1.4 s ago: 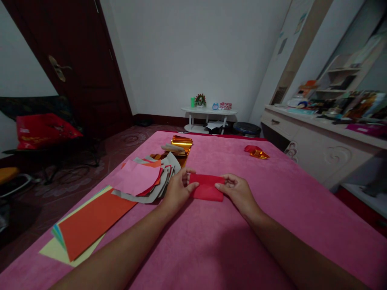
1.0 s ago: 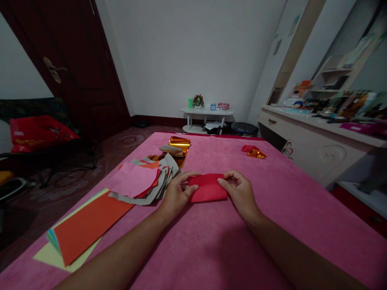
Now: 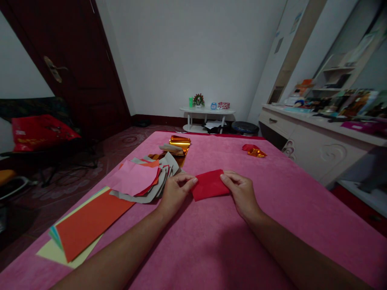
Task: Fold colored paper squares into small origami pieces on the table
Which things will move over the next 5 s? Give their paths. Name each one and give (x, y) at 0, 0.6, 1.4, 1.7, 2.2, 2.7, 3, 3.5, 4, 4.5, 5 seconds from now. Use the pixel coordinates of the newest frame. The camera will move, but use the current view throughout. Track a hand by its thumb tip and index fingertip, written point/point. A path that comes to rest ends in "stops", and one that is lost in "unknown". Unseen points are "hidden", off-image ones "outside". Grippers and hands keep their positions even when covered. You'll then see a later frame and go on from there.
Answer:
right hand: (222, 175)/(219, 177) (223, 176)/(224, 178) (223, 175)/(216, 178) (222, 177)/(218, 179) (221, 178)/(223, 182) stops

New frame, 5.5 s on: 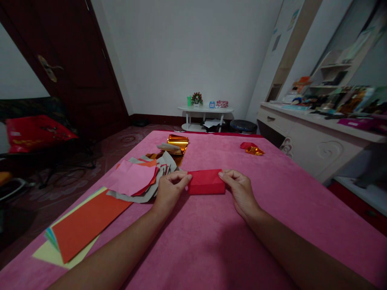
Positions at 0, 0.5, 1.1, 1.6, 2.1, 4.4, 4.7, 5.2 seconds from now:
red paper sheet: (206, 182) (206, 183) (207, 186) (207, 194) (208, 195) (201, 193) (206, 195) (205, 195)
left hand: (191, 176)/(191, 182) (191, 175)/(190, 183) (192, 177)/(188, 180) (191, 188)/(197, 185) (199, 189)/(206, 192) (246, 241)/(231, 191) (207, 245)/(204, 197) (205, 241)/(202, 199)
right hand: (221, 174)/(224, 181) (221, 174)/(224, 181) (221, 175)/(224, 180) (220, 187)/(218, 186) (220, 186)/(216, 187) (212, 220)/(207, 195) (214, 217)/(215, 192) (203, 235)/(209, 196)

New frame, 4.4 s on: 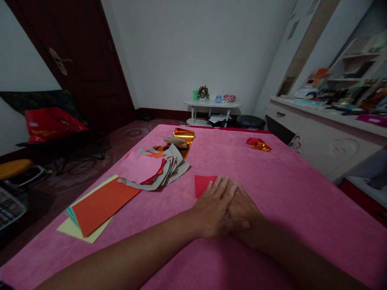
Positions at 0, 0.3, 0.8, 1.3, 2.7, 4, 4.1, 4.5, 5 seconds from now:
red paper sheet: (206, 184) (210, 186) (209, 186) (207, 183) (211, 188) (216, 186) (216, 183) (207, 177) (204, 178)
left hand: (249, 229)/(236, 183) (210, 231)/(208, 188) (208, 228)/(206, 190) (236, 220)/(222, 180) (195, 179)/(196, 174) (191, 176)/(193, 187) (192, 177)/(194, 188) (192, 178)/(191, 191) (196, 184)/(194, 185)
right hand: (215, 210)/(211, 187) (218, 208)/(219, 184) (207, 222)/(214, 188) (223, 217)/(223, 188) (220, 177)/(218, 178) (223, 176)/(224, 176) (224, 175)/(228, 173) (221, 187)/(219, 194) (217, 187)/(213, 189)

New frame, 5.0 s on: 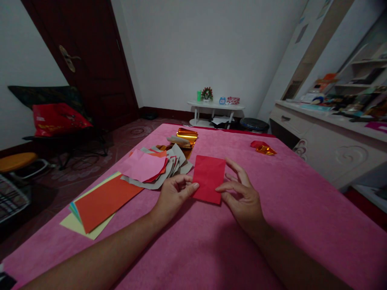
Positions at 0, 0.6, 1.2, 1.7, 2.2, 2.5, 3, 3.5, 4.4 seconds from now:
red paper sheet: (209, 180) (209, 180) (209, 180) (208, 183) (218, 175) (218, 176) (216, 178) (213, 184) (214, 190)
left hand: (201, 185)/(198, 186) (200, 186)/(197, 186) (201, 186)/(198, 186) (201, 183)/(197, 190) (214, 203)/(210, 193) (214, 194)/(215, 208) (214, 192)/(213, 211) (210, 193)/(198, 206) (200, 186)/(205, 178)
right hand: (222, 190)/(217, 191) (223, 191)/(214, 189) (221, 191)/(212, 189) (227, 184)/(221, 176) (219, 183)/(222, 192) (213, 185)/(217, 204) (213, 185)/(217, 211) (239, 172)/(229, 178) (218, 186)/(221, 186)

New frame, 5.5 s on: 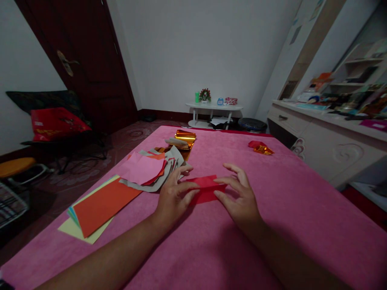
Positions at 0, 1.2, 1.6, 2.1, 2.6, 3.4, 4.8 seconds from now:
red paper sheet: (207, 189) (208, 197) (207, 197) (205, 190) (207, 191) (207, 191) (206, 188)
left hand: (197, 189)/(201, 187) (187, 203)/(196, 208) (199, 212)/(201, 205) (201, 201)/(198, 210) (197, 210)/(198, 212) (196, 202)/(191, 211) (210, 215)/(224, 206)
right hand: (218, 189)/(216, 180) (233, 211)/(215, 213) (225, 206)/(217, 207) (222, 192)/(229, 206) (223, 206)/(226, 212) (224, 196)/(233, 204) (224, 201)/(220, 204)

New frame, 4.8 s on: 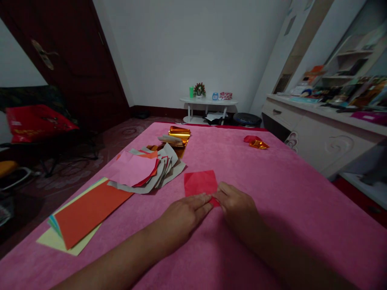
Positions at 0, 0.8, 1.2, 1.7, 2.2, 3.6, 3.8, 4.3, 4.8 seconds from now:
red paper sheet: (201, 186) (201, 189) (202, 187) (201, 190) (205, 196) (205, 190) (207, 193) (216, 185) (214, 187)
left hand: (206, 215)/(220, 204) (195, 223)/(201, 206) (201, 204)/(200, 203) (204, 210)/(206, 208) (190, 189)/(190, 198) (193, 188)/(193, 175) (197, 195)/(200, 177) (210, 174)/(213, 173) (211, 186)/(211, 175)
right hand: (221, 199)/(216, 202) (225, 209)/(217, 192) (217, 197)/(211, 194) (212, 202)/(210, 208) (224, 189)/(225, 201) (227, 179)/(225, 178) (225, 181)/(228, 170) (230, 178)/(227, 174) (224, 182)/(222, 176)

